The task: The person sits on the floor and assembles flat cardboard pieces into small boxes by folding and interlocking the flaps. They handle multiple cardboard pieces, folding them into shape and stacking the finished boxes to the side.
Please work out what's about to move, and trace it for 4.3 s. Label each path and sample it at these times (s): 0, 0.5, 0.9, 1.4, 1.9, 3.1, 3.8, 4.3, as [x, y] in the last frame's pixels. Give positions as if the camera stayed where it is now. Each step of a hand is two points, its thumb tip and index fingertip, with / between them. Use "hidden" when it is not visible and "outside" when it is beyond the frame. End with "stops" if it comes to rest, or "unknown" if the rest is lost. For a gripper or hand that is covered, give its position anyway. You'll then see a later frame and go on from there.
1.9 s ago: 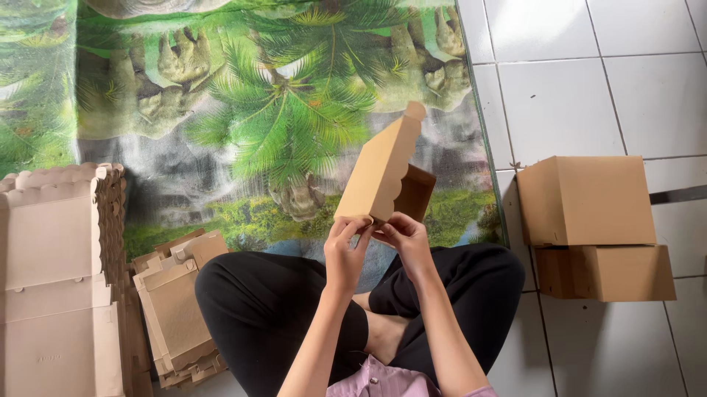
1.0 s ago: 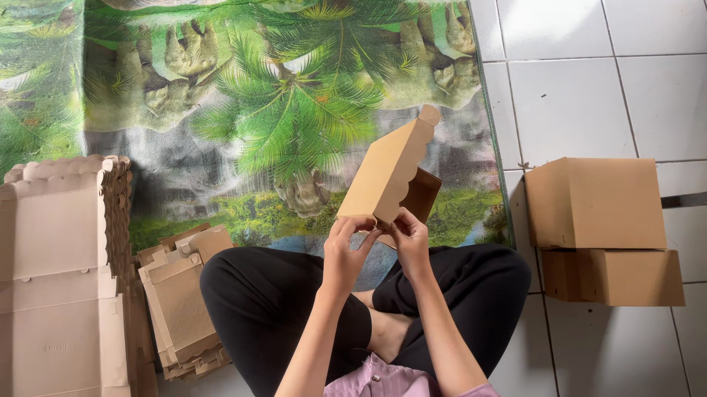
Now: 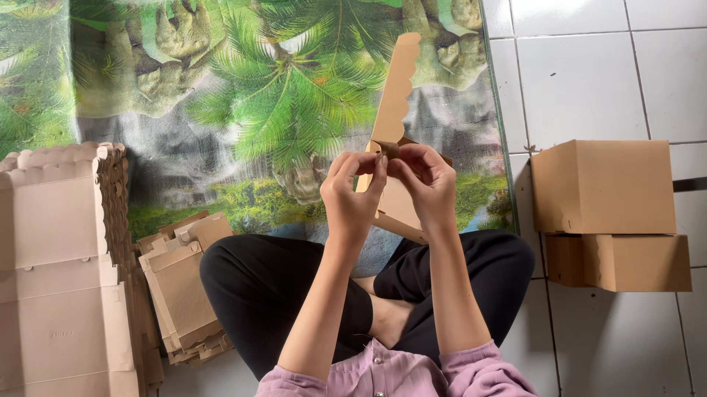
small brown cardboard box with scalloped lid: [398, 149] [405, 161] [405, 168] [401, 175] [399, 174] [394, 170] stops
left hand: [383, 158]/[380, 162] [380, 179]/[378, 180] [393, 198]/[390, 194] [395, 208]/[378, 207] [389, 206]/[367, 163] [392, 210]/[372, 163] [379, 219]/[362, 169] [374, 221]/[357, 171]
right hand: [386, 159]/[393, 152] [392, 179]/[394, 176] [397, 189]/[395, 187] [395, 203]/[389, 202] [382, 207]/[387, 198] [380, 200]/[384, 198] [371, 206]/[379, 195] [366, 206]/[373, 202]

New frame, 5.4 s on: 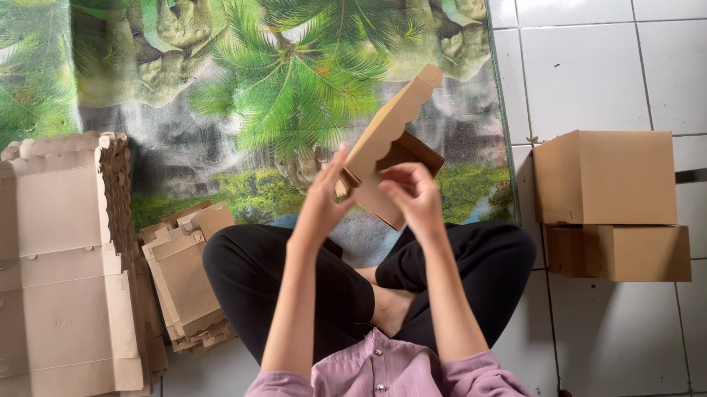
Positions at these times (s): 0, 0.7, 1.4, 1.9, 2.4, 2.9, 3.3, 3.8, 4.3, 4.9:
small brown cardboard box with scalloped lid: [389, 154] [378, 161] [359, 177] [357, 196] stops
left hand: [356, 196]/[347, 137] [314, 156]/[300, 114] [411, 191]/[395, 188] [388, 203]/[381, 199] [385, 207]/[378, 208] [398, 209]/[394, 210] [401, 210]/[398, 214] [400, 206]/[394, 210] [399, 213]/[398, 216] [396, 209]/[395, 208]
right hand: [375, 183]/[387, 171] [438, 114]/[439, 106] [401, 187]/[410, 182] [409, 201]/[414, 198] [408, 207]/[413, 205] [409, 208]/[413, 206] stops

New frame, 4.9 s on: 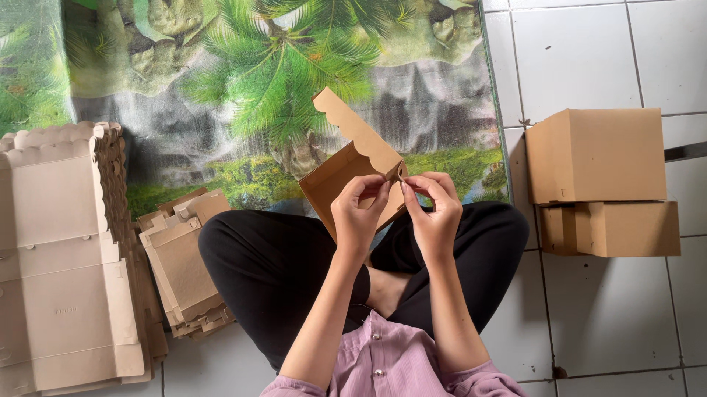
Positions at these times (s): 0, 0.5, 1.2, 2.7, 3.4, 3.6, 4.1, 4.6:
small brown cardboard box with scalloped lid: [351, 169] [354, 164] [358, 167] [358, 171] [358, 171] [359, 176] [386, 173] [395, 168]
left hand: [387, 183]/[386, 182] [385, 184]/[385, 177] [376, 177]/[374, 191] [390, 196]/[377, 199] [388, 196]/[376, 198] [400, 216]/[381, 192] [345, 215]/[315, 211] [349, 198]/[316, 192]
right hand: [404, 182]/[407, 179] [396, 183]/[398, 179] [388, 194]/[400, 174] [386, 201]/[400, 179] [384, 215]/[407, 177] [398, 206]/[412, 182] [424, 201]/[444, 187] [437, 206]/[465, 184]

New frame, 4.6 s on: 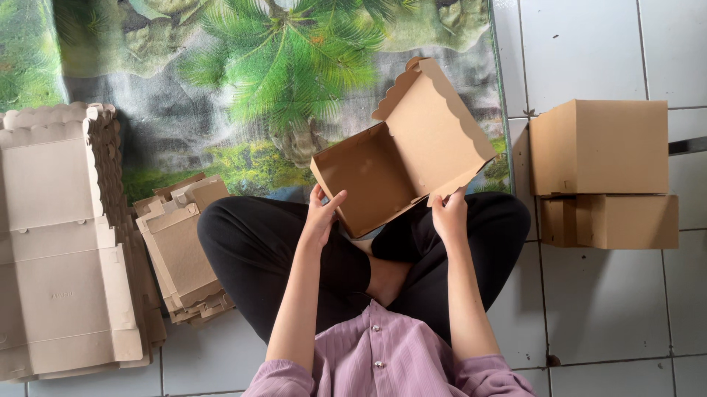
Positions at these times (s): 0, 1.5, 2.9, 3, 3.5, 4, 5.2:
small brown cardboard box with scalloped lid: [398, 158] [365, 157] [364, 151] [365, 151] [387, 161] [392, 161] [355, 149]
left hand: [352, 188]/[318, 180] [336, 186]/[317, 164] [376, 205]/[342, 151] [378, 206]/[345, 150] [389, 220]/[360, 158] [363, 138]/[352, 123] [320, 172]/[301, 175]
right hand: [440, 197]/[468, 175] [427, 196]/[416, 168] [420, 204]/[409, 173] [421, 205]/[409, 175] [397, 182]/[411, 154] [399, 133]/[409, 113] [375, 212]/[350, 177]

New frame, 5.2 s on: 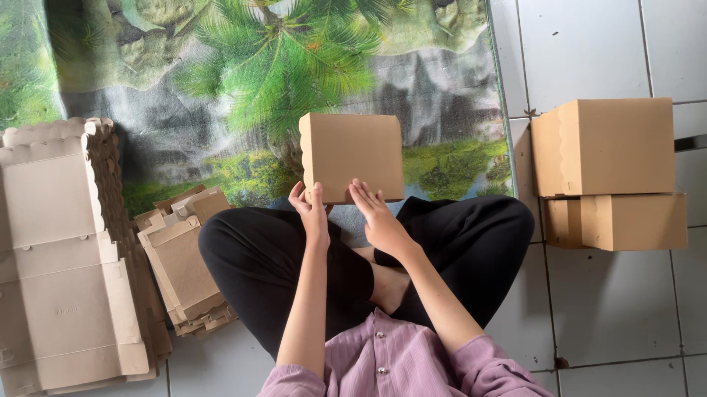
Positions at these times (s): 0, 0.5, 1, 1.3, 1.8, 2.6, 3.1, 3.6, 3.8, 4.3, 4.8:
small brown cardboard box with scalloped lid: [352, 158] [361, 160] [366, 157] [373, 158] [371, 158] [369, 156] [364, 157] [368, 159] [397, 143] [633, 141] [676, 167]
left hand: [318, 182]/[300, 184] [329, 191]/[319, 186] [330, 189]/[323, 181] [363, 198]/[322, 174] [353, 191]/[322, 174] [354, 190]/[323, 176] [351, 191]/[320, 178] [343, 190]/[314, 178] [329, 189]/[312, 183] [341, 218]/[336, 199] [349, 219]/[346, 200]
right hand: [375, 220]/[348, 187] [399, 200]/[413, 174] [398, 185]/[412, 179] [404, 186]/[413, 186] [399, 154]/[406, 156] [401, 161]/[409, 165] [384, 178]/[398, 170] [394, 186]/[402, 183] [421, 169]/[417, 175] [627, 184]/[601, 189] [659, 198]/[632, 202]

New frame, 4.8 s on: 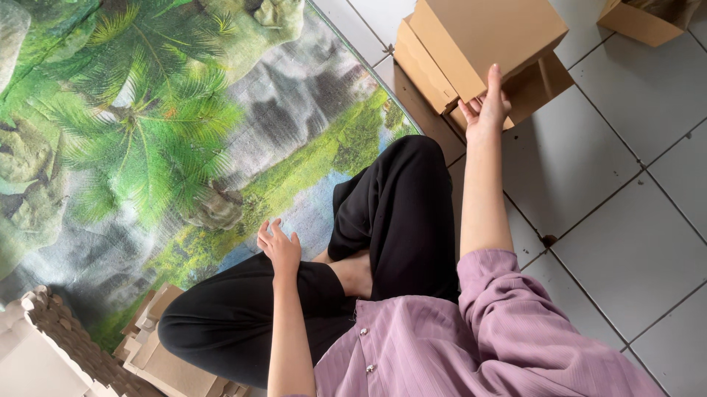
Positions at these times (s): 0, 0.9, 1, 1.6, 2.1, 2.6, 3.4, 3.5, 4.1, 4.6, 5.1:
small brown cardboard box with scalloped lid: [486, 33] [485, 28] [484, 27] [461, 60] stops
flat folded cardboard box blank: [166, 358] [166, 358] [166, 358] [166, 358] [166, 358] [166, 358] [166, 373] [168, 370] [20, 331] [250, 203] [267, 195]
left hand: [293, 235]/[278, 222] [297, 235]/[282, 223] [297, 235]/[282, 222] [301, 231]/[286, 217] [287, 217]/[280, 202] [112, 375]/[112, 362] [202, 366]/outside [200, 368]/[167, 394] [82, 354]/[70, 359] [239, 230]/[234, 227] [248, 224]/[238, 215]
right hand: [497, 66]/[487, 80] [490, 55]/[479, 79] [497, 58]/[483, 77] [406, 135]/[416, 135] [411, 141]/[421, 138] [398, 149]/[413, 148] [390, 139]/[404, 134] [391, 136]/[404, 132] [364, 139]/[360, 134] [299, 219]/[296, 171] [325, 191]/[314, 169]

